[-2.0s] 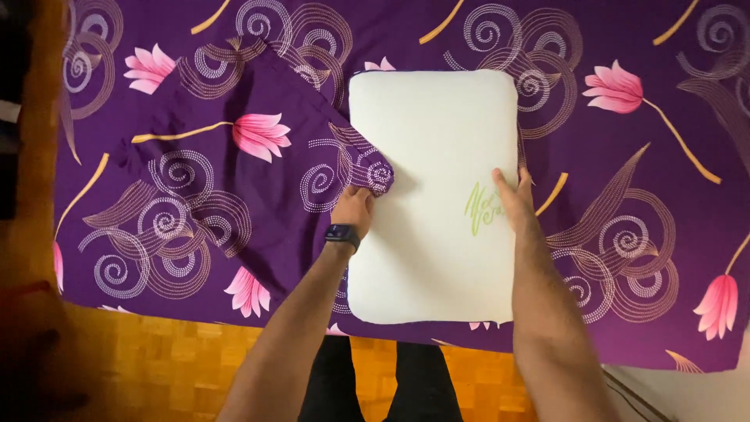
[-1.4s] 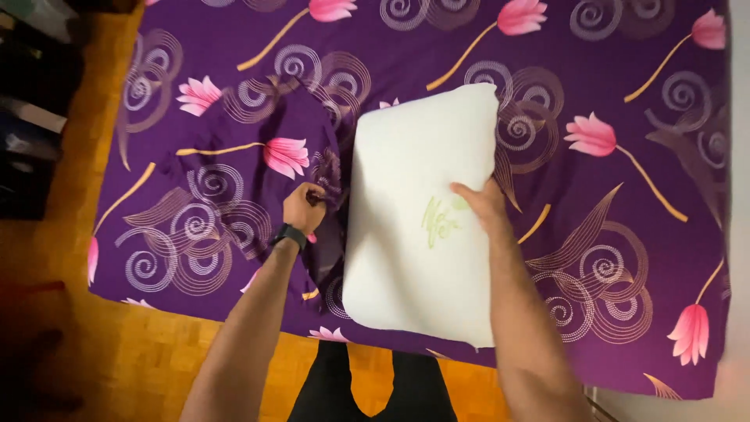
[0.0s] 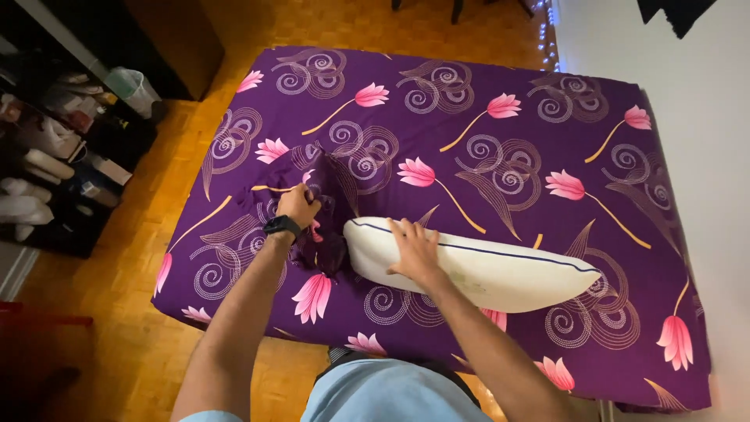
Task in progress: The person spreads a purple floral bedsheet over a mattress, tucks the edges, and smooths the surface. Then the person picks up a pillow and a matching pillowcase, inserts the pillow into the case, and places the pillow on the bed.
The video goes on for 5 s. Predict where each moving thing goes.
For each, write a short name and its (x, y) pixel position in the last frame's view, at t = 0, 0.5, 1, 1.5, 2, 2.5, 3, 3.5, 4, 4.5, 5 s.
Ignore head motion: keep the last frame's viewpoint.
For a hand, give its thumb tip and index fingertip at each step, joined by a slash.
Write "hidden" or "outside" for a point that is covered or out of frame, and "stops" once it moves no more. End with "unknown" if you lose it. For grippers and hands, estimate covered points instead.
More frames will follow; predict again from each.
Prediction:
white pillow: (469, 267) (476, 279) (503, 274) (499, 277) (486, 278) (469, 286) (463, 284) (465, 287) (455, 288) (447, 272) (438, 271)
purple floral pillowcase: (302, 211) (298, 210) (309, 209) (314, 200) (320, 210) (319, 213) (317, 218) (323, 226) (323, 227) (313, 221) (307, 219)
left hand: (317, 204)/(311, 200) (316, 200)/(318, 194) (329, 170)/(334, 169) (352, 202)/(353, 202) (376, 205)/(372, 202) (373, 210)/(372, 206) (372, 224)/(371, 218) (396, 235)/(392, 232) (385, 233)/(379, 224) (354, 230)/(351, 228) (361, 226)/(351, 216)
right hand: (394, 271)/(391, 222) (413, 255)/(405, 243) (482, 257)/(480, 237) (457, 256)/(457, 239) (445, 253)/(445, 230) (400, 250)/(397, 232) (386, 256)/(384, 230) (393, 242)/(391, 229) (384, 239)/(375, 219) (373, 228)/(375, 206) (371, 233)/(368, 205)

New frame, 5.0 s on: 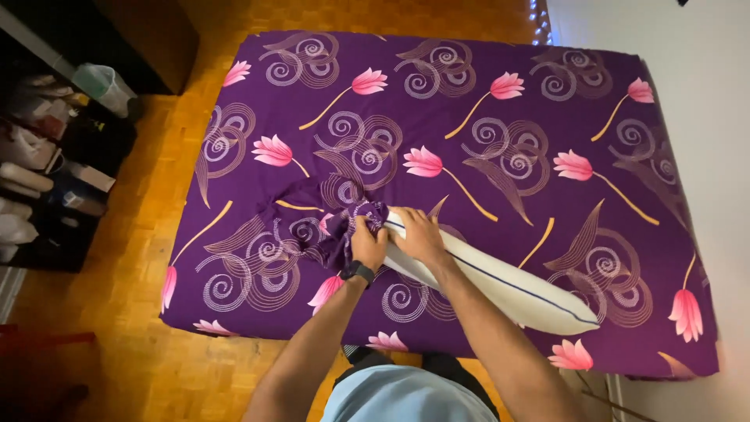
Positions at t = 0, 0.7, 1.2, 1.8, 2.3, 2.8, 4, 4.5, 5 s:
white pillow: (471, 272) (483, 277) (473, 277) (482, 273) (494, 254) (487, 227) (444, 205) (447, 195) (461, 203)
purple floral pillowcase: (326, 225) (334, 222) (326, 223) (336, 216) (349, 216) (358, 214) (331, 221) (341, 210) (328, 208)
left hand: (384, 228)/(372, 219) (365, 234)/(362, 228) (367, 222)/(368, 226) (411, 228)/(409, 223) (392, 251)/(372, 234) (391, 252)/(391, 253) (388, 275)/(378, 278) (388, 254)/(388, 256) (371, 214)/(373, 222)
right hand: (397, 236)/(391, 207) (419, 269)/(396, 235) (413, 263)/(391, 237) (425, 246)/(414, 237) (445, 227)/(433, 208) (452, 193)/(446, 172) (413, 252)/(414, 267) (422, 236)/(423, 242) (417, 210)/(418, 217)

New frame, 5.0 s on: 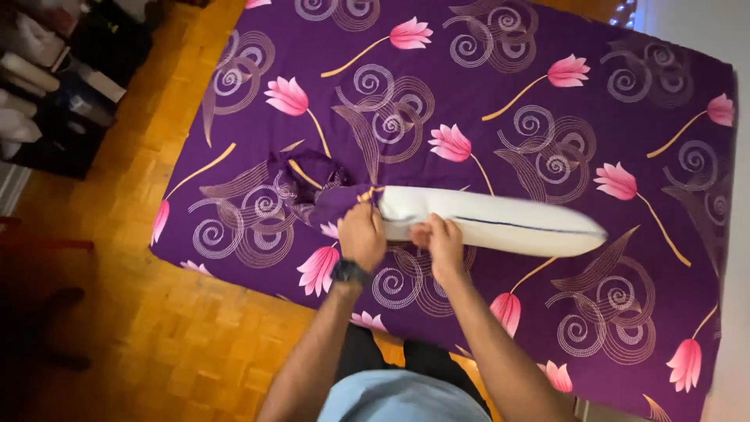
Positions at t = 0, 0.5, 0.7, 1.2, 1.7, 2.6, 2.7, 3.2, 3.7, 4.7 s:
white pillow: (478, 220) (467, 243) (470, 241) (478, 243) (472, 245) (481, 264) (474, 256) (464, 240) (464, 240) (462, 227)
purple floral pillowcase: (328, 195) (315, 197) (323, 198) (345, 196) (338, 193) (361, 231) (361, 231) (360, 220) (358, 224) (357, 210)
left hand: (375, 211)/(375, 220) (379, 200)/(378, 197) (399, 204)/(396, 201) (391, 231)/(385, 229) (364, 216)/(357, 210) (400, 237)/(394, 240) (395, 246)/(393, 248) (379, 263)/(370, 257) (378, 277)/(376, 276) (368, 242)/(360, 240)
right hand: (427, 215)/(426, 222) (391, 233)/(382, 215) (398, 226)/(398, 222) (407, 222)/(397, 184) (409, 211)/(383, 179) (446, 198)/(449, 176) (442, 204)/(446, 182) (396, 219)/(400, 222) (378, 262)/(383, 268) (416, 240)/(391, 231)

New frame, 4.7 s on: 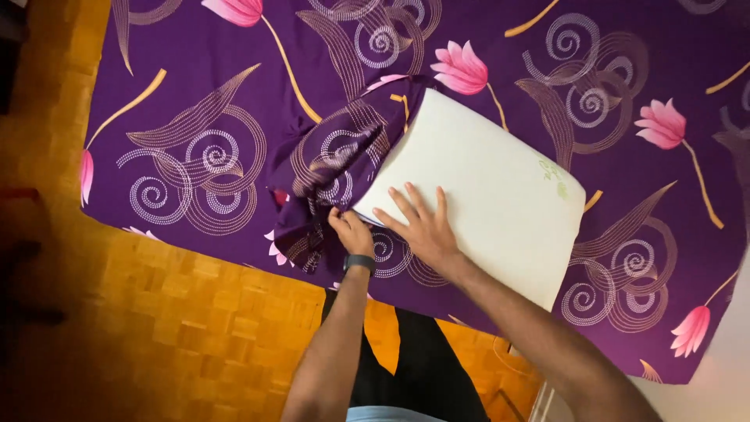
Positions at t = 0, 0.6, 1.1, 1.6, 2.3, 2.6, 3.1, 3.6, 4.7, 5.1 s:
white pillow: (466, 197) (489, 178) (475, 202) stops
purple floral pillowcase: (333, 170) (338, 158) (338, 174) (336, 171) (344, 172) (347, 172) (335, 165) (303, 122) (310, 132) (304, 144)
left hand: (347, 211)/(337, 207) (403, 188)/(402, 198) (381, 244)/(374, 250) (376, 211)/(358, 204) (399, 226)/(402, 225) (298, 216)/(296, 221) (237, 138)/(242, 138) (203, 141)/(201, 145) (241, 159)/(236, 155) (270, 195)/(250, 188)
right hand: (406, 218)/(373, 209) (411, 163)/(403, 161) (378, 213)/(383, 189) (377, 149)/(388, 150) (412, 161)/(414, 162) (420, 142)/(416, 144) (421, 145)/(418, 144) (404, 173)/(405, 181) (372, 249)/(376, 251) (383, 250)/(389, 252)

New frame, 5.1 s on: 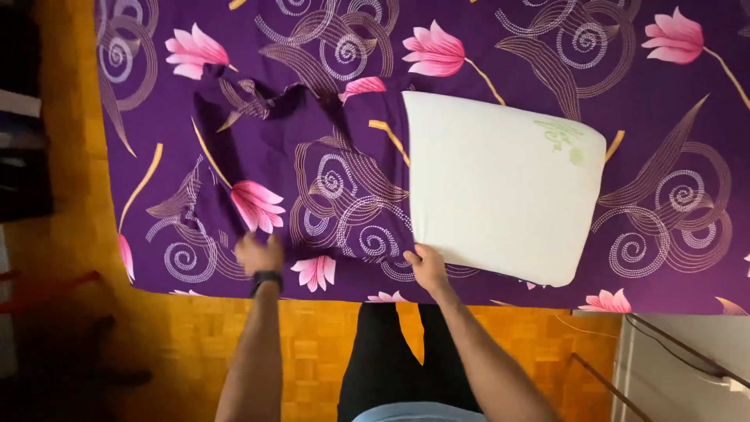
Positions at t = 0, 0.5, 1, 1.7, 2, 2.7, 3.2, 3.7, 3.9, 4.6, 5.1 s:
purple floral pillowcase: (299, 170) (301, 161) (308, 159) (314, 147) (309, 153) (301, 161) (301, 158) (298, 161) (295, 164) (313, 143) (320, 157)
left hand: (282, 227)/(262, 226) (402, 103)/(392, 90) (410, 87)/(399, 79) (437, 97)/(431, 100) (405, 121)/(400, 107) (417, 102)/(417, 106) (422, 98)/(424, 104) (398, 94)/(393, 98) (393, 104)/(385, 107) (436, 128)/(429, 123) (401, 235)/(394, 233)
right hand: (404, 252)/(410, 251) (454, 140)/(458, 124) (422, 101)/(431, 93) (425, 122)/(425, 118) (417, 118)/(424, 102) (430, 148)/(428, 140) (415, 132)/(414, 123) (400, 133)/(405, 123) (401, 139)/(399, 117) (417, 163)/(418, 150) (436, 175)/(437, 167)

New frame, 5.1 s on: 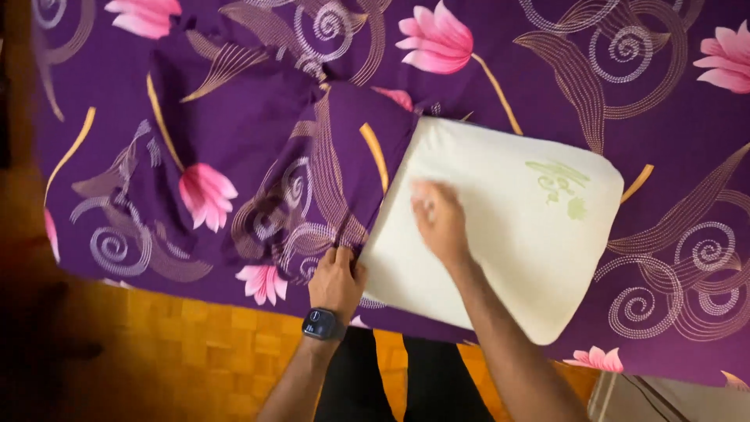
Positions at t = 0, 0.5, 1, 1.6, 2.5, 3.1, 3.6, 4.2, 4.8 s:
white pillow: (478, 223) (478, 223) (479, 220) (479, 232) (472, 223) (492, 294) outside (245, 359) (470, 358)
purple floral pillowcase: (267, 158) (254, 180) (257, 190) (261, 171) (257, 151) (232, 166) (205, 187) (191, 180) (185, 193)
left hand: (358, 266)/(350, 263) (349, 295)/(344, 298) (373, 300)/(369, 304) (356, 279)/(347, 261) (341, 249)/(344, 243) (333, 224)/(327, 233) (280, 268)/(285, 245) (291, 318)/(305, 319) (249, 270)/(243, 246)
right hand: (410, 201)/(412, 192) (380, 302)/(379, 297) (375, 274)/(391, 278) (502, 290)/(506, 288) (549, 221)/(605, 202) (629, 310)/(634, 301) outside/(606, 381) (203, 300)/(329, 237) (684, 392)/(672, 353)

